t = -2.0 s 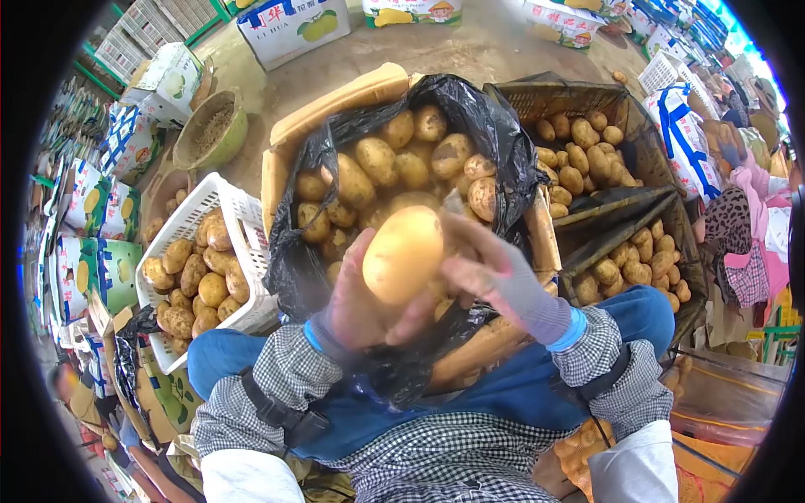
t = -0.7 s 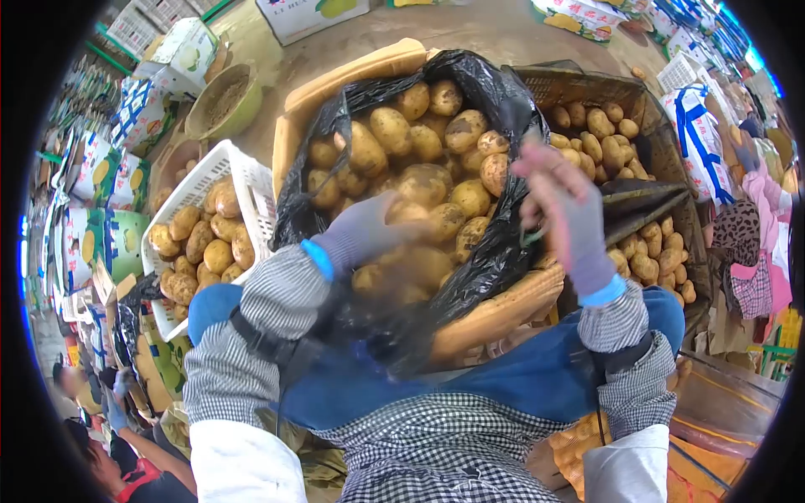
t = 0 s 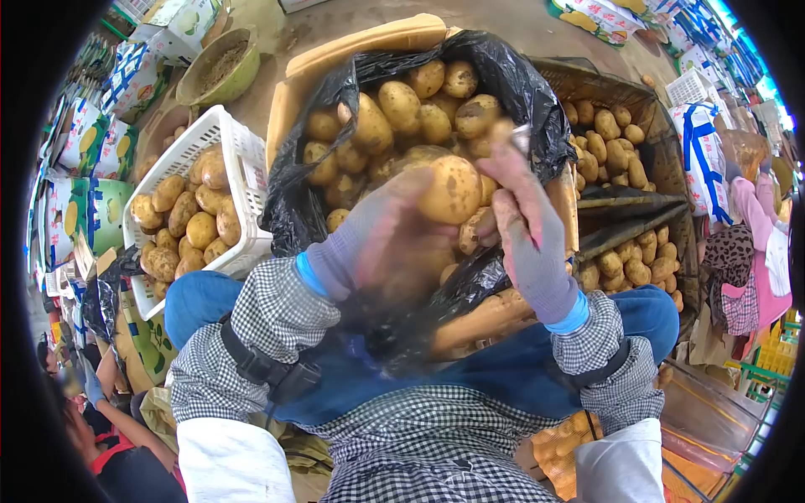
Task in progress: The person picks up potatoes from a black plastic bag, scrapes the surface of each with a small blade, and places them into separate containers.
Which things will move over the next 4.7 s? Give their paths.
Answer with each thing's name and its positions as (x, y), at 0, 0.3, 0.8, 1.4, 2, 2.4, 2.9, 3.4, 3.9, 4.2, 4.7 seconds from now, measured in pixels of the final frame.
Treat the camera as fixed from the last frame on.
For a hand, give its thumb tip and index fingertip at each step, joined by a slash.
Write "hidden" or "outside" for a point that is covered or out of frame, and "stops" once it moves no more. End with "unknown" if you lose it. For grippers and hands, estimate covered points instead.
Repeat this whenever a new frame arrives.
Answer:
small metal blade with green cord: (519, 138) (467, 172) (461, 183) (503, 160) (474, 160) (467, 175) (552, 185) (619, 198) (502, 178) (483, 159) (457, 207)
speckled yellow potato: (448, 190) (443, 195) (444, 207) (452, 198) (474, 206) (477, 218) hidden hidden hidden hidden hidden
large oval yellow potato: hidden hidden hidden hidden hidden hidden hidden hidden (473, 224) (459, 216) (432, 209)
left hand: (428, 164)/(462, 169) (419, 182)/(447, 179) (430, 203)/(450, 189) (451, 206)/(447, 177) (461, 238)/(459, 186) (466, 222)/(465, 205) (341, 238)/(352, 215) (374, 236)/(355, 211) (462, 213)/(483, 210) (445, 196)/(471, 195) (398, 188)/(437, 184)
right hand: (500, 198)/(499, 147) (483, 211)/(476, 161) (471, 229)/(465, 182) (504, 195)/(499, 165) (478, 242)/(471, 176) (479, 246)/(470, 189) (677, 245)/(684, 225) (617, 241)/(617, 214) (483, 264)/(499, 190) (485, 216)/(483, 177) (468, 241)/(467, 196)

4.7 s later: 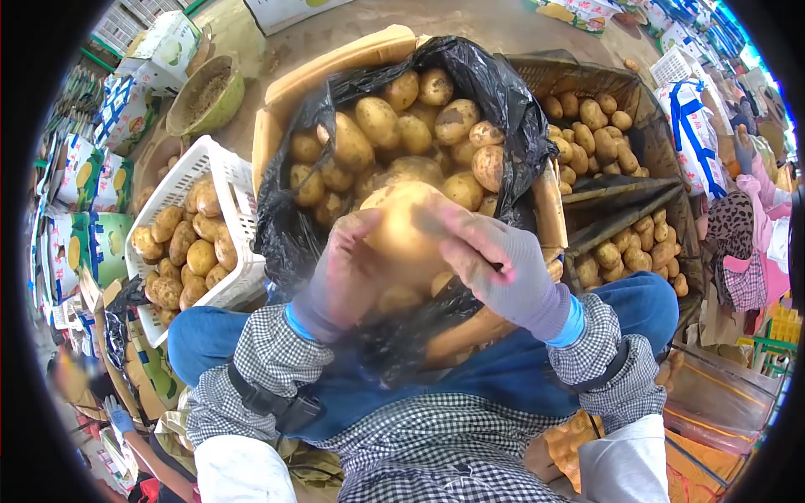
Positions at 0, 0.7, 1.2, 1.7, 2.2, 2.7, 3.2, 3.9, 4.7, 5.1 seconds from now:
small metal blade with green cord: (426, 219) (441, 204) (411, 245) (452, 185) (455, 176) (457, 167) (440, 183) (444, 172) hidden hidden
large oval yellow potato: (405, 223) (410, 228) (414, 227) (417, 227) (433, 230) (435, 234) (421, 241) (420, 230) (436, 242) (297, 262)
left hand: (368, 207)/(410, 197) (379, 207)/(417, 200) (381, 210)/(424, 208) (436, 260)/(401, 198) (419, 259)/(424, 203) (446, 274)/(417, 195) (431, 250)/(425, 205) (417, 258)/(400, 197) (423, 282)/(424, 237) (335, 318)/(272, 211)
right hand: (442, 251)/(435, 207) (449, 250)/(441, 202) (444, 270)/(419, 238) (453, 231)/(457, 183) (447, 236)/(433, 204) (487, 197)/(449, 189) (440, 283)/(433, 201) (457, 228)/(437, 194) (478, 213)/(454, 202) (488, 204)/(471, 164)

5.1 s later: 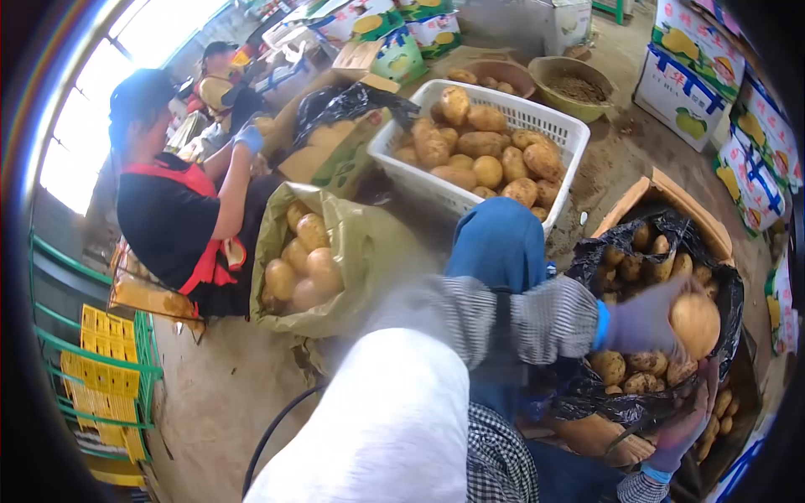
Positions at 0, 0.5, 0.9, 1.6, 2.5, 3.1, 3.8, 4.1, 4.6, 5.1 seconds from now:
small metal blade with green cord: hidden hidden hidden (732, 373) (678, 359) (665, 360) (693, 356) (681, 355) stops
large oval yellow potato: (693, 326) (253, 215) hidden hidden hidden hidden hidden hidden hidden hidden
left hand: (683, 363)/(702, 295) (269, 225)/(243, 196) (278, 243)/(268, 222) (655, 324)/(684, 302) (693, 336)/(685, 349) (682, 331)/(679, 345) (681, 337)/(680, 355) (679, 339)/(680, 352) (685, 356)/(684, 353) (651, 376)/(679, 342)
right hand: (707, 384)/(714, 361) (714, 375)/(719, 353) (708, 382)/(712, 363) (721, 393)/(725, 374) (673, 386)/(690, 364) (660, 384)/(672, 368) (684, 382)/(694, 363) (670, 385)/(687, 361) stops

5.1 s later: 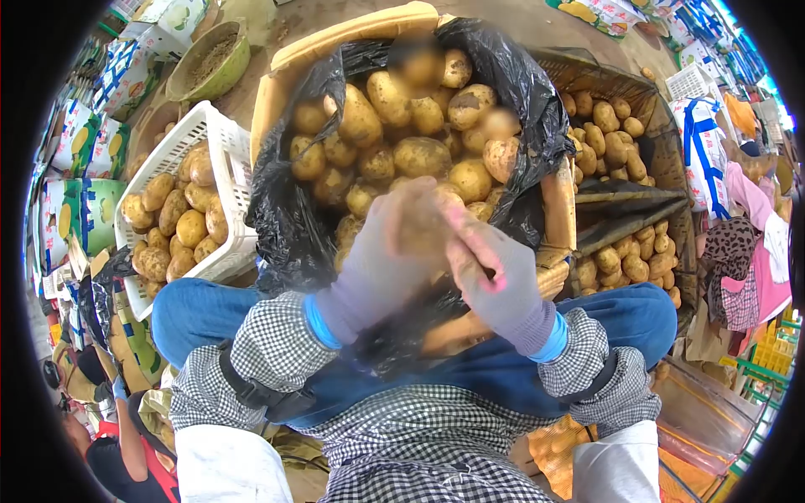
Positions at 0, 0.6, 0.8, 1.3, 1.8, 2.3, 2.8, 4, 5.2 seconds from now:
small metal blade with green cord: (434, 201) (444, 189) (429, 196) (438, 192) (440, 195) (449, 185) (452, 170) (520, 135) (447, 192)
oblong dirt-flecked yellow potato: (428, 220) (423, 224) (421, 226) (423, 226) (428, 230) (425, 220) (428, 216) (469, 212) (429, 208)
left hand: (428, 257)/(423, 183) (432, 264)/(408, 177) (428, 266)/(409, 181) (431, 250)/(400, 159) (433, 252)/(424, 178) (437, 249)/(414, 176) (384, 181)/(413, 178) (423, 231)/(428, 180) (434, 257)/(404, 170)
right hand: (463, 244)/(449, 203) (465, 224)/(459, 184) (452, 244)/(442, 204) (457, 236)/(449, 200) (458, 244)/(449, 204) (462, 242)/(457, 200) (447, 244)/(454, 182) (458, 271)/(489, 171) (465, 233)/(450, 189)

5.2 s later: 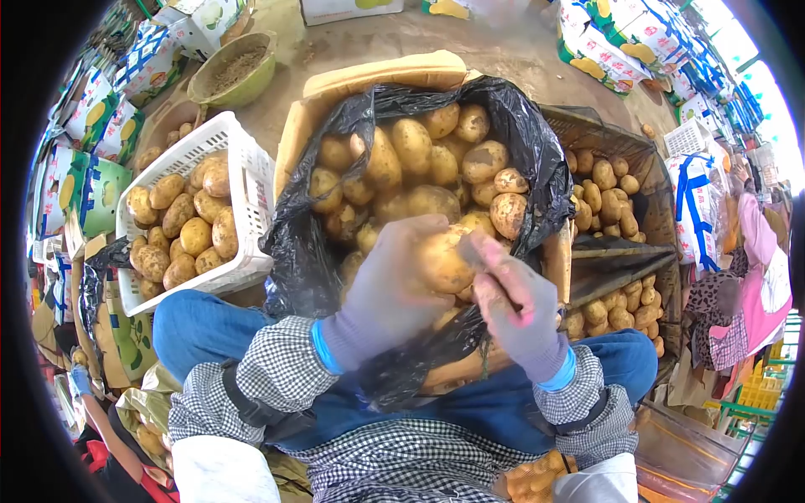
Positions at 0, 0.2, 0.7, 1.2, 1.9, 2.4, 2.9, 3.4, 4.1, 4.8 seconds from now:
small metal blade with green cord: (469, 248) (457, 259) (449, 265) (486, 229) (523, 205) hidden hidden hidden hidden (461, 232)
oblong dirt-flecked yellow potato: (449, 259) (446, 259) (438, 254) (443, 257) (437, 252) (461, 266) (465, 256) (673, 301) hidden hidden
left hand: (448, 303)/(430, 222) (449, 299)/(429, 223) (441, 293)/(422, 222) (447, 301)/(429, 227) (448, 273)/(423, 225) (412, 239)/(419, 231) (433, 259)/(429, 242) (399, 267)/(386, 246) (440, 313)/(460, 232) (414, 253)/(420, 246)
right hand: (480, 285)/(473, 246) (476, 286)/(470, 251) (471, 292)/(463, 254) (489, 271)/(490, 225) (492, 265)/(501, 215) (485, 258)/(463, 243) (488, 255)/(458, 254) (688, 311)/(667, 283) (477, 319)/(478, 260) (433, 315)/(444, 246)

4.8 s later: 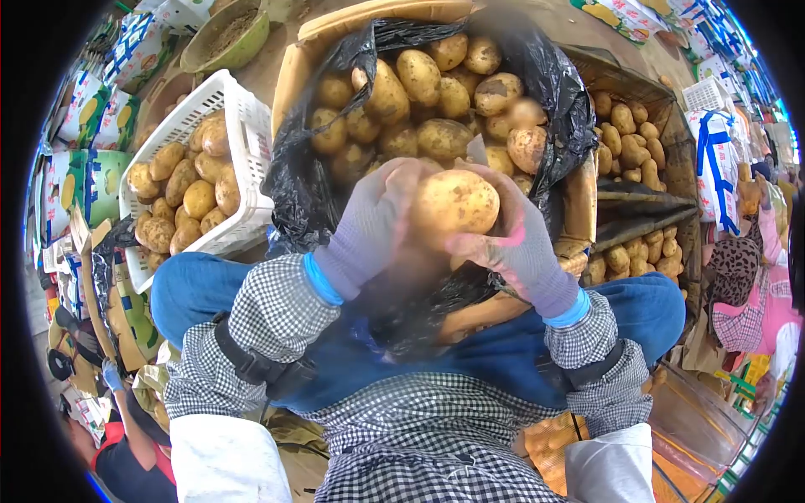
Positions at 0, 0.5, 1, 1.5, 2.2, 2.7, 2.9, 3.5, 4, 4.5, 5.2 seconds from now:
small metal blade with green cord: (477, 151) (502, 145) (500, 150) (522, 143) (489, 172) (458, 184) (419, 217) (490, 163) (455, 190) (486, 167) (446, 191)
yellow potato with dark mud patches: (454, 206) (468, 202) (462, 203) (451, 177) (449, 192) (438, 187) (442, 181) (456, 191) (447, 191) (452, 201) (457, 203)
left hand: (424, 176)/(432, 173) (428, 175)/(446, 172) (416, 171)/(435, 164) (421, 164)/(448, 131) (428, 185)/(451, 162) (410, 172)/(444, 168) (438, 200)/(457, 182) (445, 223)/(435, 158) (452, 214)/(430, 163) (472, 238)/(445, 166) (460, 236)/(446, 165)
right hand: (449, 244)/(458, 170) (449, 249)/(492, 161) (458, 228)/(480, 171) (527, 177)/(530, 127) (494, 206)/(492, 167) (457, 226)/(457, 185) (450, 238)/(442, 198) (493, 199)/(498, 153) (477, 219)/(475, 176) (492, 198)/(489, 164) (469, 221)/(465, 181)

